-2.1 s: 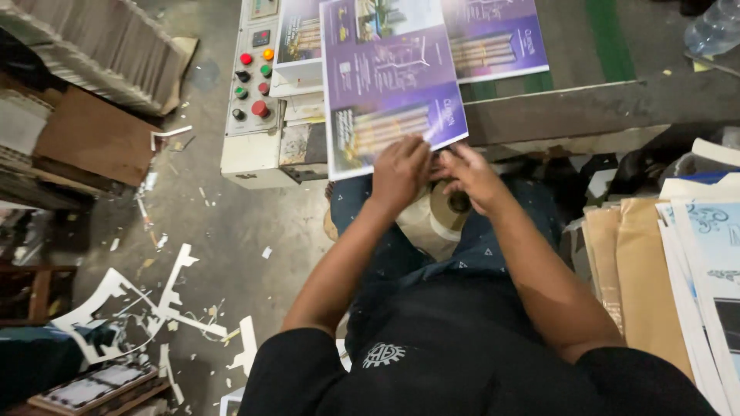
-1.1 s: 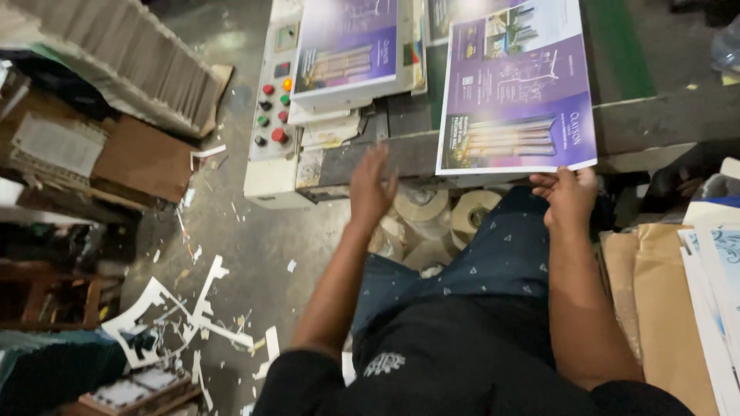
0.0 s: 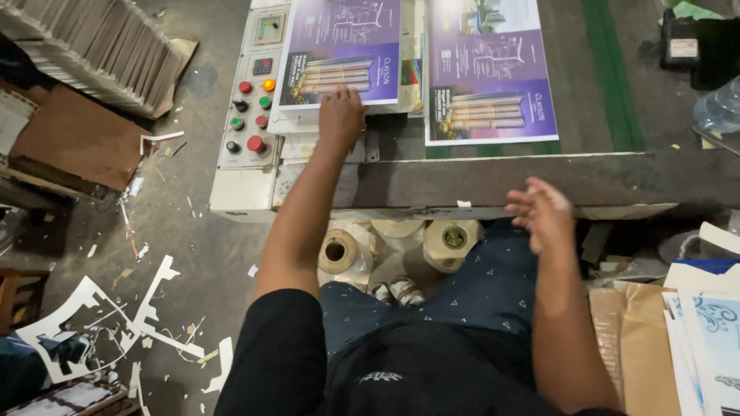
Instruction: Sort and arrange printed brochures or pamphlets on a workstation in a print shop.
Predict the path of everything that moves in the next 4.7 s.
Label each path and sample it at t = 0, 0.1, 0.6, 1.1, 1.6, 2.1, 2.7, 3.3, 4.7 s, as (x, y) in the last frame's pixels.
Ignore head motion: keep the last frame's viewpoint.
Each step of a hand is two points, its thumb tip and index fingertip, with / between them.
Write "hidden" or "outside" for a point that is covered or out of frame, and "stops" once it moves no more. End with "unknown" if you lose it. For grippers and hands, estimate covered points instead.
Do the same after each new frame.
purple brochure sheet: (343, 40) (350, 35) (419, 70) (455, 108) (525, 115) (515, 91) (488, 30) (516, 32) hidden
purple brochure sheet: hidden hidden hidden hidden (448, 124) (353, 102) (338, 143) (447, 109) (485, 44)
purple brochure sheet: hidden hidden (338, 44) (338, 44) (338, 44) (338, 44) (338, 44) (338, 44) (354, 54)
left hand: (356, 102)/(349, 86) (352, 105)/(352, 97) (422, 171)/(421, 165) (398, 153)/(398, 136) (435, 171)/(406, 148) (297, 178)/(290, 174) (289, 218)/(284, 213) (389, 159)/(378, 152) (379, 110)/(379, 102)
right hand: (535, 187)/(531, 179) (513, 201)/(508, 190) (457, 190)/(452, 170) (525, 185)/(524, 177) (567, 209)/(566, 198) (561, 165)/(561, 157) (525, 85)/(522, 86) (508, 187)/(512, 176) (508, 185)/(507, 174)

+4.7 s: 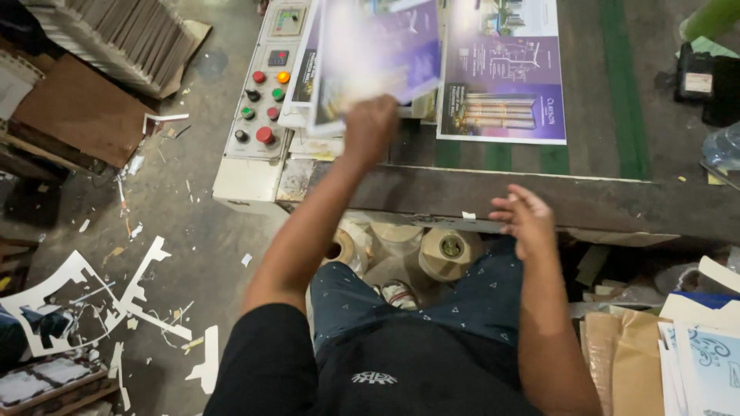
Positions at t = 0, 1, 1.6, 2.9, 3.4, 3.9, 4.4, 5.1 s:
purple brochure sheet: (376, 58) (526, 153) (515, 123) (501, 44) hidden hidden hidden hidden
purple brochure sheet: hidden (360, 70) (365, 81) (520, 153) (520, 155) (512, 112) (512, 82) (512, 82)
purple brochure sheet: hidden hidden hidden (365, 57) (369, 82) (368, 69) (379, 74) (456, 130)
left hand: (391, 114)/(391, 105) (385, 122)/(369, 94) (370, 118)/(367, 109) (391, 139)/(374, 96) (389, 132)/(375, 120) (380, 120)/(371, 120) (401, 136)/(389, 136) (424, 172)/(432, 162)
right hand: (512, 198)/(511, 186) (571, 238)/(572, 229) (551, 188)/(548, 182) (572, 236)/(573, 229) (567, 238)/(564, 231) (564, 178)/(558, 176) (510, 214)/(508, 201) (537, 212)/(540, 198)

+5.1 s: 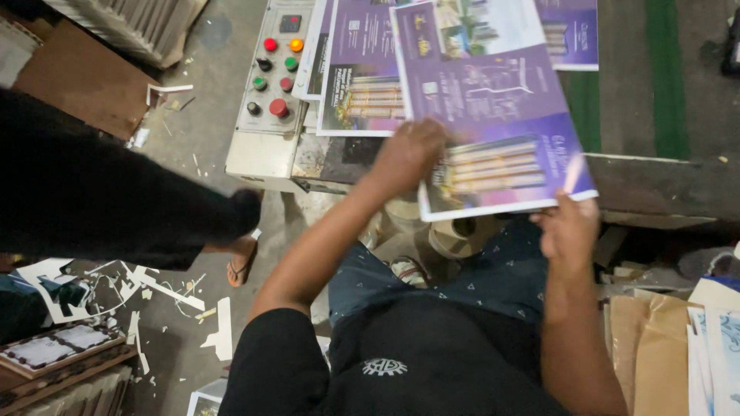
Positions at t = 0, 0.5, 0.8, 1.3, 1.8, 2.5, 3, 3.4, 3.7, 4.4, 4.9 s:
purple brochure sheet: (486, 98) (561, 135) (553, 112) (562, 42) (562, 42) (562, 42) hidden hidden hidden hidden hidden
purple brochure sheet: (358, 64) (379, 53) (381, 53) (380, 36) (478, 86) (564, 137) (545, 103) (554, 73) outside stops
purple brochure sheet: hidden hidden hidden hidden (348, 32) (379, 51) (381, 45) (382, 38) (401, 37) (529, 113) (553, 135)
purple brochure sheet: hidden hidden hidden hidden hidden hidden hidden hidden hidden (375, 29) (382, 50)
left hand: (440, 148)/(447, 137) (372, 102)/(379, 75) (391, 107)/(379, 79) (381, 91)/(378, 87) (485, 192)/(487, 171) (378, 110)/(370, 86) (380, 110)/(370, 106) (373, 100)/(368, 101) (395, 101)/(406, 88) (414, 120)/(397, 82) (382, 104)/(382, 105)
right hand: (558, 187)/(561, 173) (612, 228)/(614, 220) (594, 199)/(590, 193) (581, 177)/(592, 167) (506, 174)/(499, 168) (597, 217)/(595, 210) (573, 183)/(567, 179) (576, 137)/(569, 138) (544, 176)/(549, 163) (581, 205)/(579, 197) (598, 227)/(596, 221)

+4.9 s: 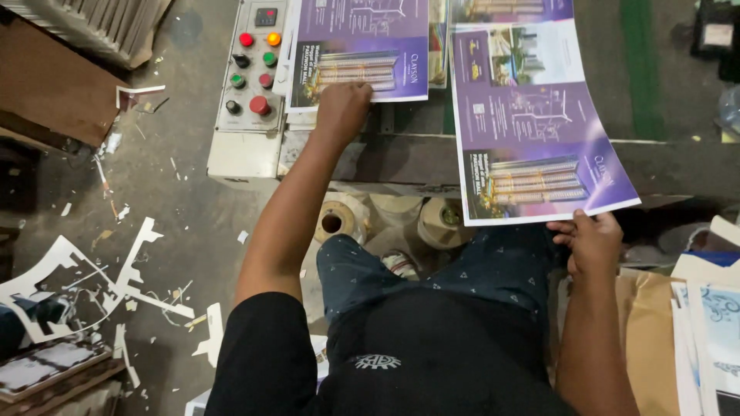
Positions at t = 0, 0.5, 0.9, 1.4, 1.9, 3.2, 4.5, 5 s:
purple brochure sheet: (534, 121) (529, 83) (558, 57) (558, 57) hidden hidden hidden hidden
purple brochure sheet: (361, 40) (358, 41) (366, 34) (466, 89) (547, 107) (521, 43) outside hidden
purple brochure sheet: hidden hidden hidden (356, 41) (356, 41) (381, 12) (514, 89) (566, 107)
left hand: (363, 96)/(363, 97) (365, 106)/(361, 97) (366, 93)/(367, 89) (477, 197)/(471, 178) (395, 101)/(363, 55) (374, 99)/(369, 95) (432, 130)/(429, 107) (362, 92)/(368, 85)
right hand: (578, 210)/(576, 204) (544, 161)/(543, 151) (541, 164)/(533, 159) (503, 173)/(498, 166) (589, 191)/(590, 182) (549, 116)/(543, 114) (560, 170)/(558, 165) (594, 181)/(589, 176)

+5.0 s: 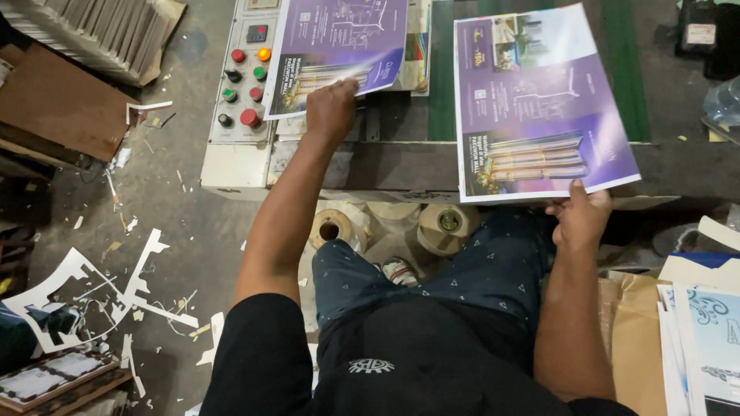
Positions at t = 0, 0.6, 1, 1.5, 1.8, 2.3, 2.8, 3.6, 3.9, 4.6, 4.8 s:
purple brochure sheet: (538, 104) (525, 73) (507, 32) outside outside outside hidden hidden hidden hidden hidden
purple brochure sheet: (338, 46) (344, 39) (342, 33) (346, 11) (346, 11) (430, 90) (508, 83) (507, 61) hidden hidden hidden
purple brochure sheet: hidden hidden hidden hidden hidden (311, 26) (311, 26) (396, 49) (477, 108) (539, 102) (533, 93)
purple brochure sheet: hidden hidden hidden hidden hidden hidden hidden hidden (362, 87) (388, 54) (385, 37)
left hand: (348, 94)/(354, 88) (357, 104)/(355, 101) (350, 103)/(354, 98) (363, 117)/(357, 97) (347, 92)/(349, 80) (444, 208)/(445, 176) (365, 147)/(351, 116) (383, 124)/(386, 111) (491, 182)/(493, 159) (379, 119)/(383, 105) (377, 127)/(382, 115)
right hand: (577, 178)/(574, 173) (557, 151)/(550, 145) (537, 101)/(531, 99) (519, 24)/(513, 24) (499, 59)/(499, 56) (464, 181)/(459, 171) (545, 158)/(543, 151) (477, 158)/(470, 150) (487, 162)/(475, 159) (567, 159)/(562, 155) (561, 151)/(554, 150)

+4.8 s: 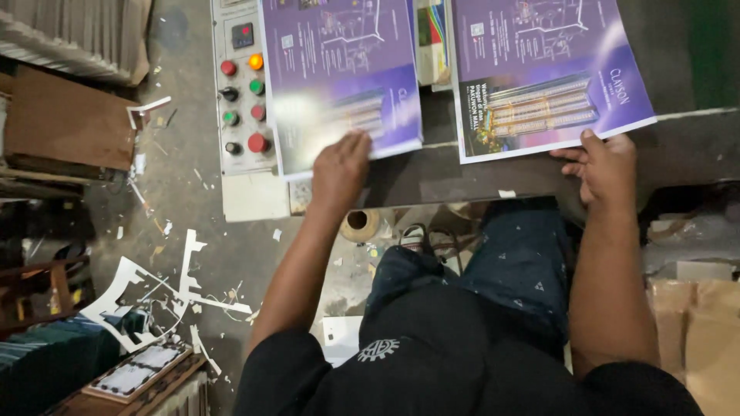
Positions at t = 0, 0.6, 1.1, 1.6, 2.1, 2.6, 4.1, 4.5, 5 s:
purple brochure sheet: (343, 72) (347, 22) (473, 205) (585, 254) (609, 191) (593, 88) outside outside hidden
purple brochure sheet: hidden hidden (356, 150) (411, 144) (403, 120) (381, 89) (372, 52) (479, 45) outside
purple brochure sheet: hidden hidden hidden hidden hidden hidden (321, 63) (321, 63) (350, 47)
left hand: (362, 149)/(364, 134) (382, 133)/(383, 113) (447, 176)/(451, 167) (414, 159)/(404, 126) (392, 162)/(396, 152) (364, 161)/(368, 152) (409, 176)/(406, 163) (471, 165)/(470, 143) (436, 144)/(412, 111)
right hand: (587, 130)/(579, 126) (561, 125)/(562, 115) unknown

